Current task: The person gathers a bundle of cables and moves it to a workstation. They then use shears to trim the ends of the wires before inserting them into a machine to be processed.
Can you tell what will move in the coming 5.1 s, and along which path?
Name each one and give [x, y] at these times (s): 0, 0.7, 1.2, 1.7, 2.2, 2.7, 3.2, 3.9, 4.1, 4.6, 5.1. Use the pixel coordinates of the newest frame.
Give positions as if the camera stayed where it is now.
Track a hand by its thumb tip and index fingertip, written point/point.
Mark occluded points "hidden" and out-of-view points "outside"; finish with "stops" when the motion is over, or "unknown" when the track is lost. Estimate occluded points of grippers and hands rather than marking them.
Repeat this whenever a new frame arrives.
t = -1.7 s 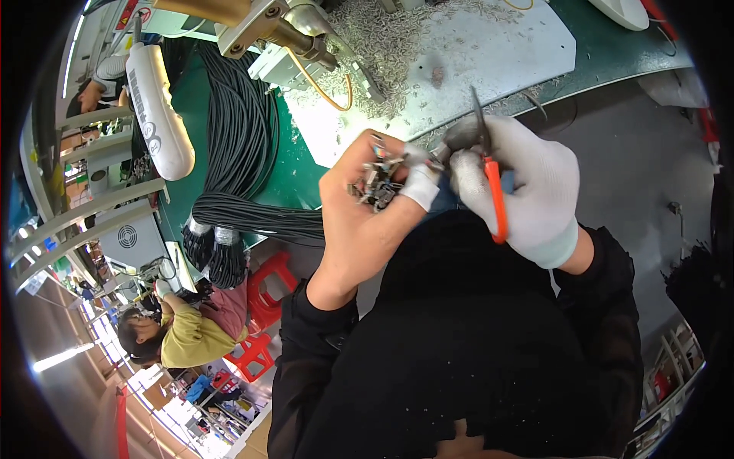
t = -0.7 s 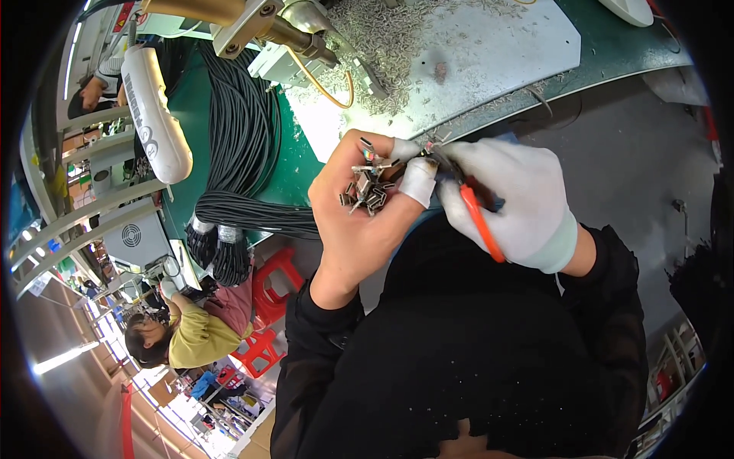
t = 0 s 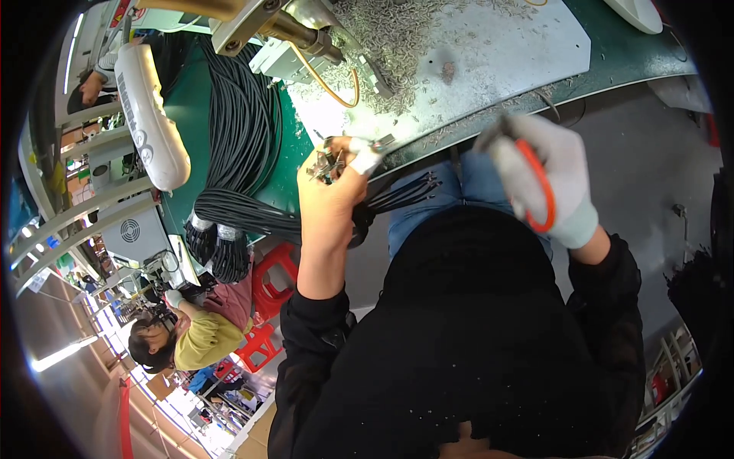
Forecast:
orange-handled shears: [528, 158] [517, 171] [458, 198] [457, 96] [405, 57] [403, 58] [403, 55] [402, 53] [402, 53] [403, 51] [415, 62]
bundle of black cables with metal connectors: [344, 189] [352, 186] [361, 187] [349, 176] [339, 149] [340, 149] [341, 151] [341, 151] [340, 150] [341, 149] [346, 154]
left hand: [383, 168]/[374, 154] [414, 180]/[400, 162] [418, 174]/[393, 164] [352, 112]/[351, 104] [351, 90]/[348, 89] [357, 87]/[347, 83] [358, 92]/[349, 90] [358, 76]/[346, 84] [359, 76]/[348, 81] [356, 81]/[345, 81] [339, 91]/[345, 101]
right hand: [488, 165]/[479, 155] [468, 179]/[475, 144] [455, 186]/[460, 166] [430, 90]/[443, 100] [371, 63]/[399, 80] [368, 65]/[401, 81] [371, 71]/[388, 81] [365, 67]/[395, 80] [364, 60]/[394, 79] [363, 57]/[391, 77] [389, 73]/[414, 85]

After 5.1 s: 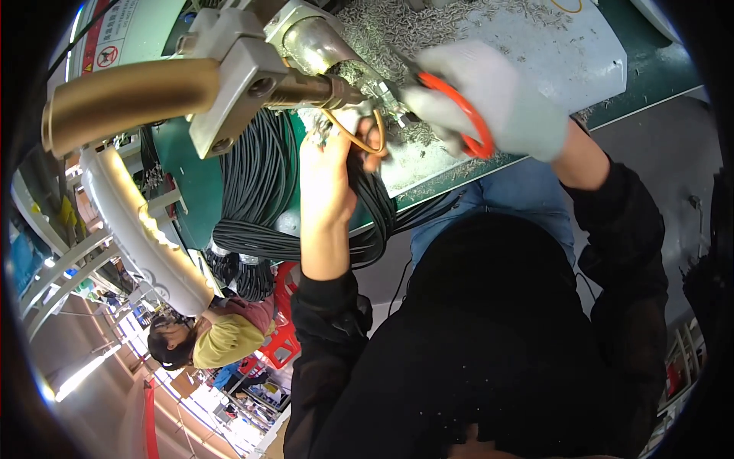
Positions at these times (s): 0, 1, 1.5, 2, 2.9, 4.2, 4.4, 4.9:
orange-handled shears: [445, 91] [541, 225] [497, 229] [504, 212] [514, 233] [508, 161] [447, 91] [427, 73]
bundle of black cables with metal connectors: [369, 188] [415, 240] [388, 228] [388, 224] [393, 242] [370, 222] [367, 194] [358, 182]
left hand: [356, 119]/[363, 126] [469, 239]/[465, 209] [443, 214]/[432, 195] [443, 211]/[434, 190] [435, 223]/[434, 207] [371, 151]/[367, 147] [362, 113]/[358, 113] [373, 105]/[365, 107]
right hand: [417, 108]/[443, 115] [520, 226]/[524, 205] [500, 214]/[495, 187] [509, 191]/[503, 180] [501, 242]/[502, 231] [481, 166]/[489, 158] [416, 96]/[436, 109] [393, 96]/[412, 97]

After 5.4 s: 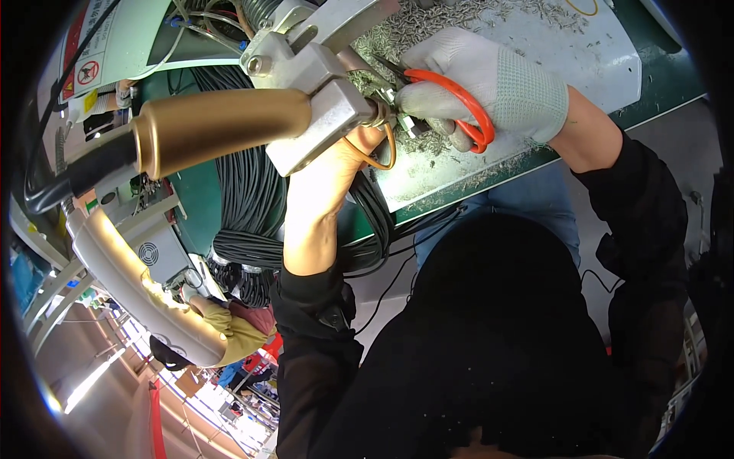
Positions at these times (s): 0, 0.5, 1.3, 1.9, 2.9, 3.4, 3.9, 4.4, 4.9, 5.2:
orange-handled shears: [439, 84] [448, 90] [532, 243] [535, 246] [514, 250] [502, 233] [458, 108] [434, 94] stops
bundle of black cables with metal connectors: [368, 195] [374, 204] [421, 256] [399, 237] [422, 226] [406, 216] [374, 205] [373, 227] [378, 235] [380, 235]
left hand: [383, 124]/[371, 108] [365, 121]/[371, 130] [473, 244]/[458, 235] [447, 213]/[434, 210] [468, 212]/[464, 203] [449, 202]/[447, 194] [366, 128]/[362, 123] [390, 129]/[371, 129] [384, 136]/[374, 137] [385, 135]/[377, 136]
right hand: [413, 110]/[409, 108] [414, 118]/[441, 127] [511, 245]/[523, 230] [511, 254]/[516, 228] [495, 249]/[495, 235] [482, 238]/[481, 231] [424, 117]/[454, 124] [393, 109]/[426, 120] [429, 121]/[406, 108] [428, 118]/[404, 106]

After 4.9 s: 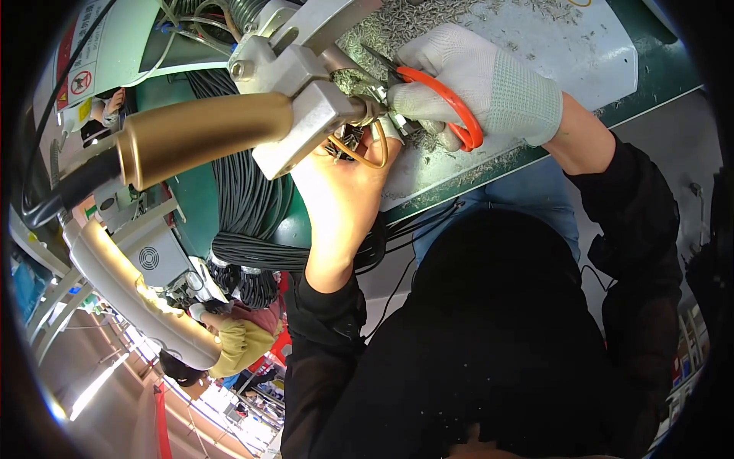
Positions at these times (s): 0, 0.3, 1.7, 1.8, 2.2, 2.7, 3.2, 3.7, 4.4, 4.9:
orange-handled shears: [430, 83] [432, 81] [580, 192] [586, 192] [520, 252] [483, 247] [501, 239] [519, 202] [431, 74] [431, 74]
bundle of black cables with metal connectors: [376, 232] [378, 232] [412, 260] [404, 263] [441, 254] [377, 242] [390, 225] [386, 242] [364, 189] [365, 188]
left hand: [379, 130]/[369, 132] [380, 130]/[372, 131] [448, 255]/[441, 208] [450, 257]/[446, 214] [466, 236]/[444, 200] [435, 226]/[410, 215] [449, 204]/[428, 203] [403, 176]/[390, 168] [372, 108]/[370, 105] [370, 115]/[365, 100]
right hand: [425, 114]/[400, 102] [424, 111]/[398, 99] [561, 180]/[555, 189] [571, 183]/[565, 190] [507, 235]/[520, 212] [478, 220]/[491, 211] [478, 248]/[487, 236] [488, 205]/[495, 196] [392, 93]/[427, 105] [400, 100]/[421, 106]

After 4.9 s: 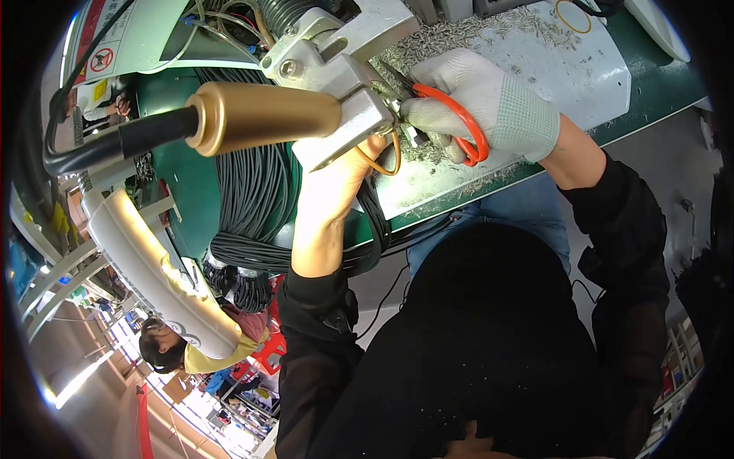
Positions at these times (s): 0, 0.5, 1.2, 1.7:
orange-handled shears: [439, 99] [452, 103] [513, 228] [489, 256]
bundle of black cables with metal connectors: [369, 200] [374, 206] [463, 245] [407, 246]
left hand: [379, 131]/[374, 117] [367, 134]/[372, 124] [460, 248]/[461, 223] [448, 230]/[435, 221]
right hand: [410, 121]/[427, 127] [427, 125]/[442, 128] [497, 239]/[502, 243] [485, 242]/[493, 231]

